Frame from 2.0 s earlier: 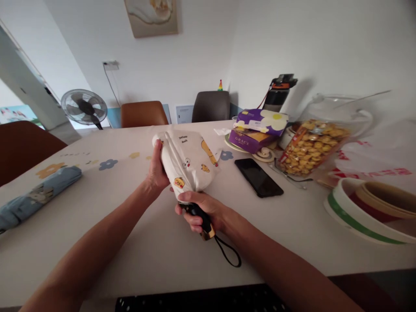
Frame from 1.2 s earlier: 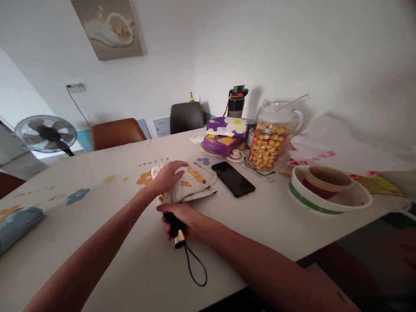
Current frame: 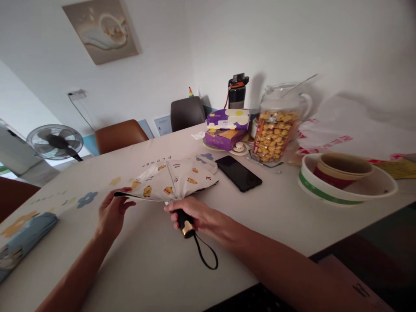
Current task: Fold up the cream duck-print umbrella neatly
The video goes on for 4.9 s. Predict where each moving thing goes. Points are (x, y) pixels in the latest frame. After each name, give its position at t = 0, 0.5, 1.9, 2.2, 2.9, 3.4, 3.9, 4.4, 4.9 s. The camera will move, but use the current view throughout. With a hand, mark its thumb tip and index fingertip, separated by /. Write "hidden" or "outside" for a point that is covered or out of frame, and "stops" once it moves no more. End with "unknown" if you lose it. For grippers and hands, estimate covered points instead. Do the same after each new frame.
cream duck-print umbrella: (176, 185) (170, 187) (172, 185) (170, 189) (167, 186) (162, 185) (168, 195) stops
left hand: (126, 194)/(126, 193) (111, 195)/(106, 193) (142, 205)/(138, 194) (157, 184)/(157, 183) (154, 163)/(170, 164) (145, 164)/(160, 163) (163, 171)/(165, 164) (195, 176)/(198, 177) (158, 160)/(159, 157)
right hand: (166, 209)/(169, 210) (170, 193)/(172, 205) (172, 198)/(178, 204) (169, 209)/(174, 211) (164, 213)/(172, 216) (155, 213)/(162, 213) (156, 213)/(162, 220) (158, 221)/(162, 221) (157, 224)/(161, 224)

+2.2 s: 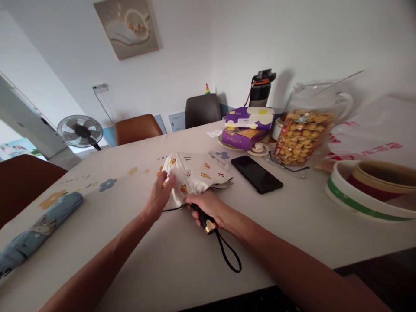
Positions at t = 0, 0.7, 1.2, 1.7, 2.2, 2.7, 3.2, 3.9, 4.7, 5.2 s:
cream duck-print umbrella: (187, 183) (185, 180) (180, 178) (185, 188) (184, 186) (185, 189) (181, 190) (185, 185) (186, 181) (187, 181)
left hand: (175, 177)/(174, 176) (173, 156)/(187, 159) (164, 156)/(178, 157) (180, 165)/(182, 158) (211, 173)/(214, 174) (178, 154)/(178, 151) (130, 184)/(124, 181) (126, 211)/(131, 210) (184, 168)/(170, 155) (183, 162)/(184, 165)
right hand: (185, 201)/(191, 204) (182, 205)/(189, 208) (174, 203)/(179, 205) (173, 204)/(178, 211) (175, 212)/(178, 212) (174, 215)/(177, 215) (176, 214)/(178, 217) (181, 199)/(188, 205) (182, 200)/(185, 205) (186, 210)/(188, 212)

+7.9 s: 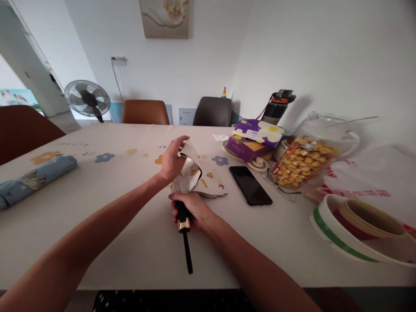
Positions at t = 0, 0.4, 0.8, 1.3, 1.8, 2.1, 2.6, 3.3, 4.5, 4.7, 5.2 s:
cream duck-print umbrella: (185, 184) (184, 181) (183, 177) (187, 175) (191, 172) (178, 178) (178, 180) (181, 179) (193, 169) (187, 178) (183, 180)
left hand: (183, 156)/(189, 143) (146, 167)/(150, 158) (142, 170)/(145, 162) (144, 168)/(147, 164) (146, 170)/(153, 173) (146, 159)/(149, 155) (150, 162)/(148, 163) (182, 163)/(175, 162) (176, 146)/(180, 151) (172, 147)/(169, 143) (218, 174)/(226, 173)
right hand: (171, 197)/(174, 200) (170, 198)/(174, 204) (176, 182)/(178, 195) (179, 183)/(183, 195) (184, 188)/(183, 194) (177, 196)/(179, 202) (174, 198)/(177, 205) (174, 202)/(177, 207) (179, 189)/(183, 197) (180, 185)/(182, 193) (177, 189)/(180, 192)

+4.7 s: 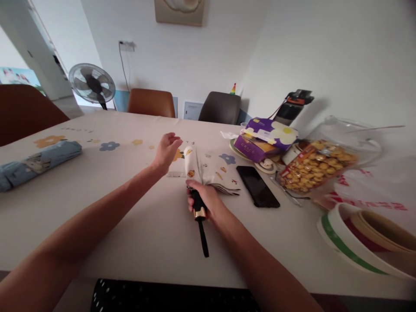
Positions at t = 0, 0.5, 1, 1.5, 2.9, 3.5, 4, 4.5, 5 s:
left hand: (182, 141)/(178, 136) (226, 173)/(234, 172) (226, 175)/(229, 176) (228, 156)/(231, 156) (154, 156)/(156, 153) (153, 160)/(162, 157) (188, 148)/(185, 142) (193, 148)/(201, 156) (187, 147)/(197, 155)
right hand: (187, 181)/(190, 189) (185, 184)/(187, 188) (186, 190)/(186, 188) (182, 193)/(183, 192) (194, 171)/(191, 186) (192, 179)/(197, 187) (186, 186)/(191, 193) (185, 188)/(189, 196) (179, 186)/(183, 194)

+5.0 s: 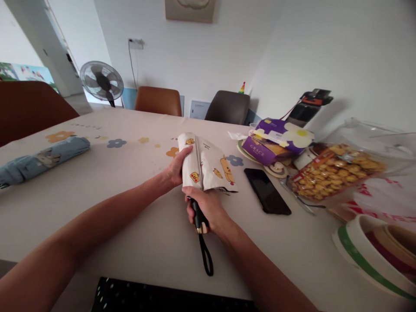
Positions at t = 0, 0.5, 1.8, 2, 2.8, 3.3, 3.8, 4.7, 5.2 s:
cream duck-print umbrella: (197, 171) (199, 178) (192, 178) (192, 178) (196, 179) (196, 175) (195, 173) (193, 172) (186, 175)
left hand: (194, 147)/(204, 156) (182, 143)/(178, 140) (230, 163)/(231, 164) (231, 159)/(231, 160) (208, 134)/(215, 131) (153, 153)/(156, 148) (147, 149)/(149, 147) (157, 149)/(156, 146) (164, 146)/(161, 154)
right hand: (185, 188)/(189, 196) (189, 184)/(192, 192) (185, 192)/(187, 196) (185, 191)/(187, 196) (184, 189)/(187, 195) (187, 191)/(193, 196) (198, 172)/(196, 192) (188, 192)/(194, 198) (185, 186)/(191, 197)

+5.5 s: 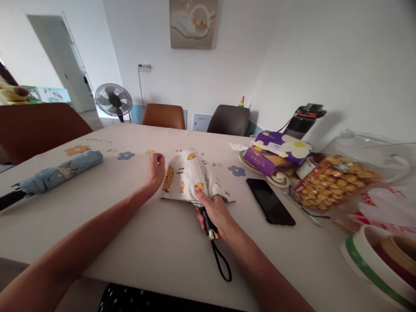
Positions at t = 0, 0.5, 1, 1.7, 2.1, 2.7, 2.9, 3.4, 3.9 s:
cream duck-print umbrella: (197, 181) (203, 179) (196, 183) (194, 178) (204, 187) (200, 187) (201, 187) (200, 186) (199, 184)
left hand: (163, 158)/(164, 159) (205, 163)/(198, 160) (184, 145)/(195, 155) (180, 135)/(199, 144) unknown
right hand: (195, 190)/(199, 204) (194, 192)/(199, 205) (192, 193)/(195, 212) (192, 197)/(176, 203) (193, 192)/(194, 202) (193, 193)/(194, 199) (193, 193)/(193, 199) (192, 193)/(195, 199) (205, 180)/(197, 198)

